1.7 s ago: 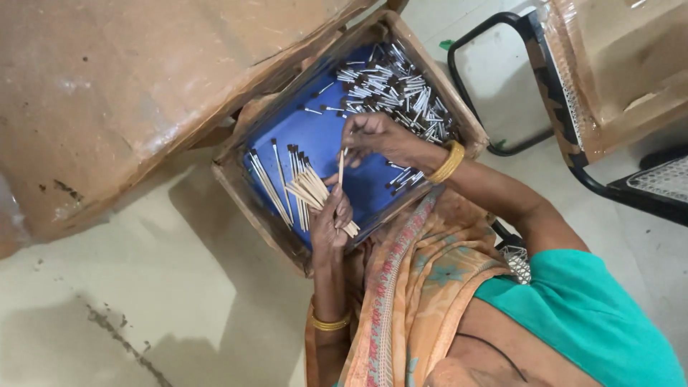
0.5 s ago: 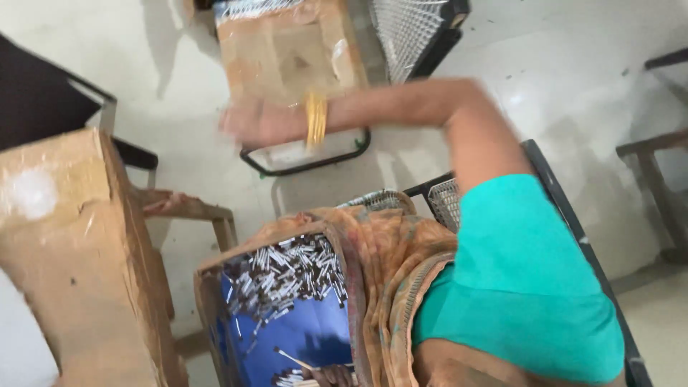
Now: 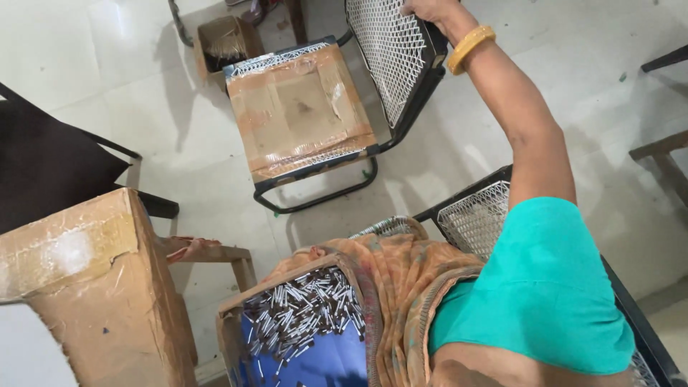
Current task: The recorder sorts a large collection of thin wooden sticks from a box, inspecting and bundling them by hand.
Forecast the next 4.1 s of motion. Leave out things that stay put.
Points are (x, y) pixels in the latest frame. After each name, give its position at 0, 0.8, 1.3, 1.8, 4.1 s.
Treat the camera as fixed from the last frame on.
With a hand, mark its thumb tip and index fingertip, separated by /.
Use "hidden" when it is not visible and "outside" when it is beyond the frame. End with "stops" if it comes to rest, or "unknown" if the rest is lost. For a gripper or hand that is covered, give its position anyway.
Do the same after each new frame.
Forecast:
metal chair with cardboard-covered seat: (312, 111) (338, 105) (258, 199) stops
small bundle of wooden sticks: hidden hidden outside (312, 380) outside

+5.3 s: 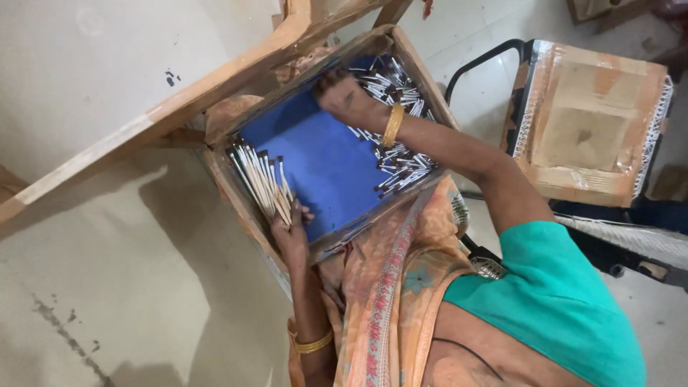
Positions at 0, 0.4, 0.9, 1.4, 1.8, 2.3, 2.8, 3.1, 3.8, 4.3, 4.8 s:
small bundle of wooden sticks: (282, 204) (316, 205) (349, 211) (312, 217) (321, 200) (344, 199) (306, 200) (311, 203) (329, 204) (324, 212) (330, 206)
left hand: (297, 203)/(297, 195) (327, 192)/(334, 178) (347, 208)/(346, 197) (323, 218)/(325, 213) (332, 193)/(334, 181) (344, 197)/(342, 184) (315, 214)/(311, 195) (320, 200)/(321, 188) (347, 196)/(351, 189) (346, 212)/(348, 201) (338, 204)/(339, 195)
right hand: (333, 101)/(325, 90) (343, 133)/(342, 135) (355, 166)/(357, 165) (352, 125)/(356, 118) (348, 133)/(347, 128) (351, 151)/(355, 151) (349, 89)/(345, 83) (365, 107)/(367, 95) (359, 151)/(358, 155) (376, 122)/(387, 128) (373, 116)/(372, 108)

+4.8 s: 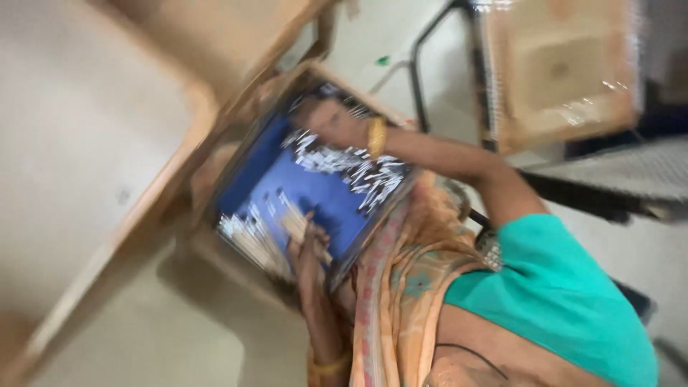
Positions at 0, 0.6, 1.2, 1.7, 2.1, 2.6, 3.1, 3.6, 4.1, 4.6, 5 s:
small bundle of wooden sticks: (301, 229) (270, 250) (286, 233) (281, 245) (285, 232) (286, 232) (276, 249) (283, 246) (292, 233) (262, 259) (279, 247)
left hand: (307, 225)/(307, 214) (278, 238)/(270, 228) (303, 220)/(302, 209) (290, 242)/(290, 232) (293, 220)/(292, 205) (297, 218)/(298, 204) (283, 248)/(273, 234) (290, 233)/(292, 216) (293, 231)/(285, 217) (272, 250)/(269, 240) (288, 234)/(287, 218)
right hand: (308, 131)/(303, 124) (274, 145)/(260, 129) (288, 185)/(291, 187) (280, 140)/(267, 120) (279, 143)/(274, 136) (288, 158)/(290, 161) (265, 154)/(278, 144) (278, 183)/(276, 185) (285, 187)/(289, 188) (275, 132)/(269, 124) (281, 179)/(280, 182)

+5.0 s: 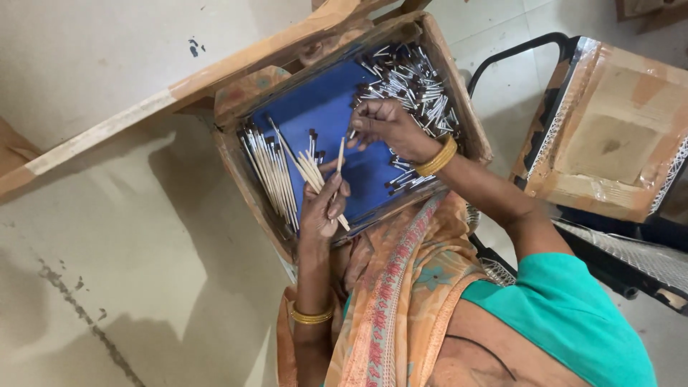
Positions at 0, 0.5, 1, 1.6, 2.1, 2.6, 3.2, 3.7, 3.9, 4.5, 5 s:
small bundle of wooden sticks: (319, 186) (327, 181) (313, 183) (340, 174) (308, 182) (333, 176) (354, 171) (322, 172) (340, 176) (311, 193) (343, 173)
left hand: (335, 177)/(339, 161) (339, 179)/(340, 166) (326, 183)/(326, 173) (352, 174)/(353, 164) (318, 188)/(321, 179) (350, 170)/(359, 158) (344, 176)/(348, 162) (328, 174)/(329, 161) (347, 173)/(353, 160) (320, 189)/(323, 180) (346, 176)/(354, 164)
right hand: (357, 120)/(352, 123) (351, 131)/(353, 131) (363, 82)/(357, 70) (359, 137)/(360, 141) (372, 65)/(370, 50) (374, 119)/(369, 121) (366, 72)/(368, 68) (370, 92)/(367, 88) (372, 119)/(367, 122) (364, 82)/(359, 70) (368, 126)/(364, 128)

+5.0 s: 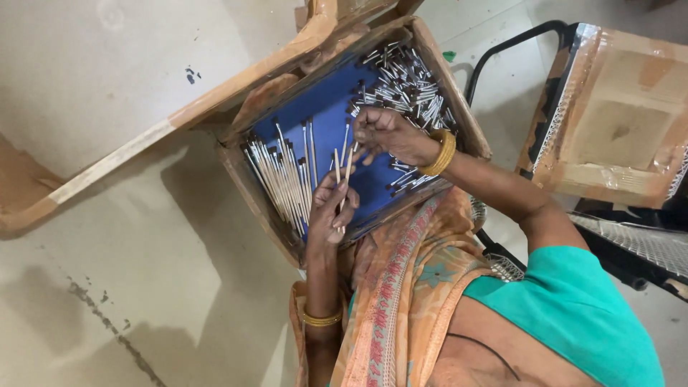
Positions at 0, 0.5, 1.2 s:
left hand: (342, 183)/(350, 170) (346, 184)/(348, 175) (332, 183)/(329, 168)
right hand: (359, 132)/(356, 135) (353, 140)/(354, 143) (367, 92)/(365, 85)

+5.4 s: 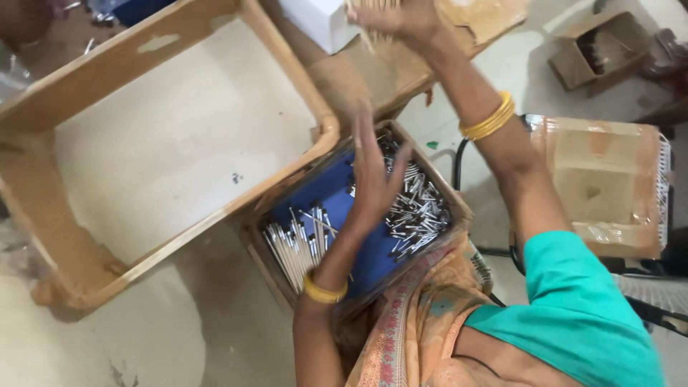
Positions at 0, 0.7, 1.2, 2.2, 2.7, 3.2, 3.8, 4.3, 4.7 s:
thick bundle of wooden sticks: (374, 19) (386, 90) (398, 287) (317, 252) (324, 250) (327, 248) (329, 250) (335, 252) (335, 250)
few thin wooden sticks: hidden hidden hidden (362, 229) (365, 236) (351, 221) (364, 282) (366, 225) (366, 223)
left hand: (409, 143)/(364, 104) (412, 109)/(382, 92) (415, 299)/(417, 279) (338, 257)/(330, 241) (343, 255)/(337, 245) (348, 256)/(343, 245) (348, 256)/(342, 247) (355, 257)/(341, 240) (356, 255)/(342, 239)
right hand: (358, 19)/outside (371, 100)/(370, 79) (368, 260)/(363, 271) (363, 233)/(355, 229) (360, 238)/(357, 234) (364, 231)/(354, 216) (367, 260)/(351, 263) (348, 237)/(346, 239) (354, 233)/(353, 236)

